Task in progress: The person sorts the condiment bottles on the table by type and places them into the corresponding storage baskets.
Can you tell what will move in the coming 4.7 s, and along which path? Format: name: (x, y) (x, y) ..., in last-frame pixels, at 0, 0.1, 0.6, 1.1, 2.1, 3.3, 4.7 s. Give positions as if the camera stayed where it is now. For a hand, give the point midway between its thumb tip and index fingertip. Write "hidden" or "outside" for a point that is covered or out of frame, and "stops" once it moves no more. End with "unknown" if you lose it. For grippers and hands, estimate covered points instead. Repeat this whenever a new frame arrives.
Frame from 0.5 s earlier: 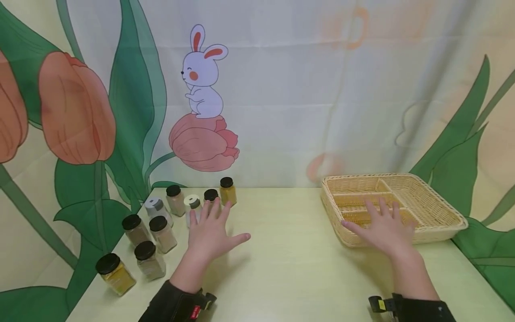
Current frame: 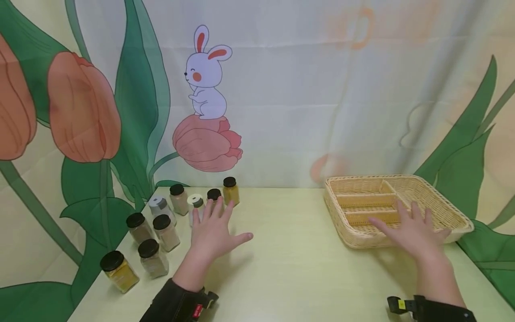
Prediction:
woven wicker divided basket: (396, 209) (396, 209) (396, 209) (396, 209) (391, 210) (374, 214) (352, 220)
right hand: (382, 207) (386, 207) (402, 212) (402, 216) (394, 223) (372, 238) (360, 246)

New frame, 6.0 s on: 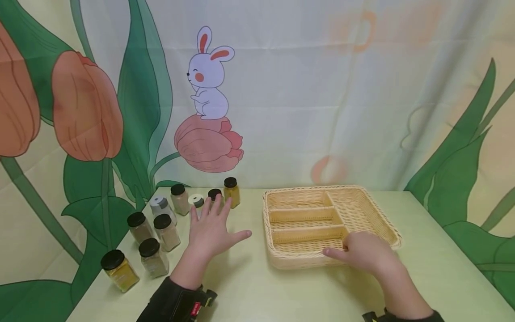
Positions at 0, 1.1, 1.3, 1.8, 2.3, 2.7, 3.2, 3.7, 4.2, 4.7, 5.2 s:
woven wicker divided basket: (328, 224) (313, 228) (313, 228) (313, 228) (313, 228) (314, 228) (308, 230) (304, 233) (298, 238) stops
right hand: (333, 253) (315, 244) (323, 226) (345, 199) (348, 202) (353, 209) (351, 214) (351, 220) (347, 225) stops

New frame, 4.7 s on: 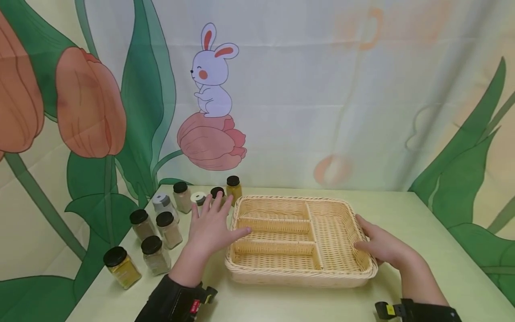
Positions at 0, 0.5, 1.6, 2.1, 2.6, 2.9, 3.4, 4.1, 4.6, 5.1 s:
white shaker bottle with cream cap: (199, 203) (199, 203) (199, 203) (199, 203) (199, 203) (210, 213) (210, 213) (209, 213) (209, 213) (208, 208)
left hand: (240, 209) (236, 201) (218, 177) (214, 181) (213, 194) (209, 199) (208, 197) (207, 197) (207, 198) (204, 194)

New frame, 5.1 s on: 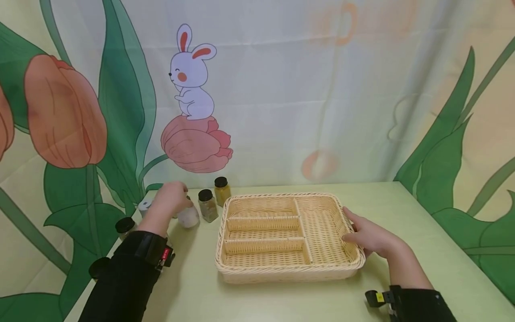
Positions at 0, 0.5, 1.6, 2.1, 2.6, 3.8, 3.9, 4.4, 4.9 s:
white shaker bottle with cream cap: (187, 213) (185, 203) (186, 194) (188, 188) (208, 188) (248, 186) (250, 186) (265, 194) (280, 199)
left hand: (192, 197) (191, 186) (192, 177) (196, 172) (214, 172) (254, 169) (256, 169) (269, 177) (285, 182)

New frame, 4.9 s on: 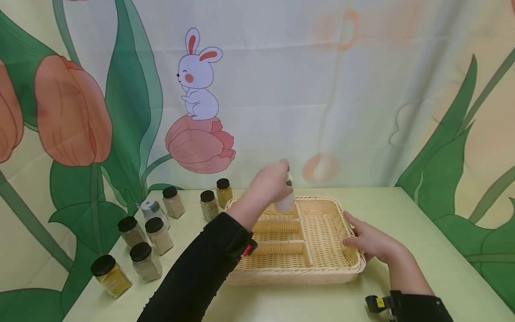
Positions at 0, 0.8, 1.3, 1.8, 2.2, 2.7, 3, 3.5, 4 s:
white shaker bottle with cream cap: (283, 196) (304, 194) (312, 196) (318, 202) (318, 204) (316, 208) stops
left hand: (288, 180) (307, 177) (316, 181) (321, 189) (322, 191) (320, 196) (320, 199) stops

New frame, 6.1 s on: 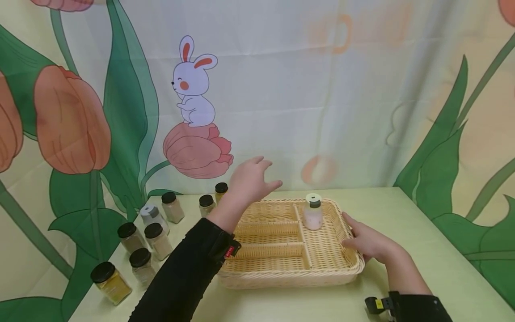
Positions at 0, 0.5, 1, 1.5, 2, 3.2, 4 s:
left hand: (275, 173) (256, 171) (236, 169) (221, 172) (208, 173) (178, 192) (171, 207)

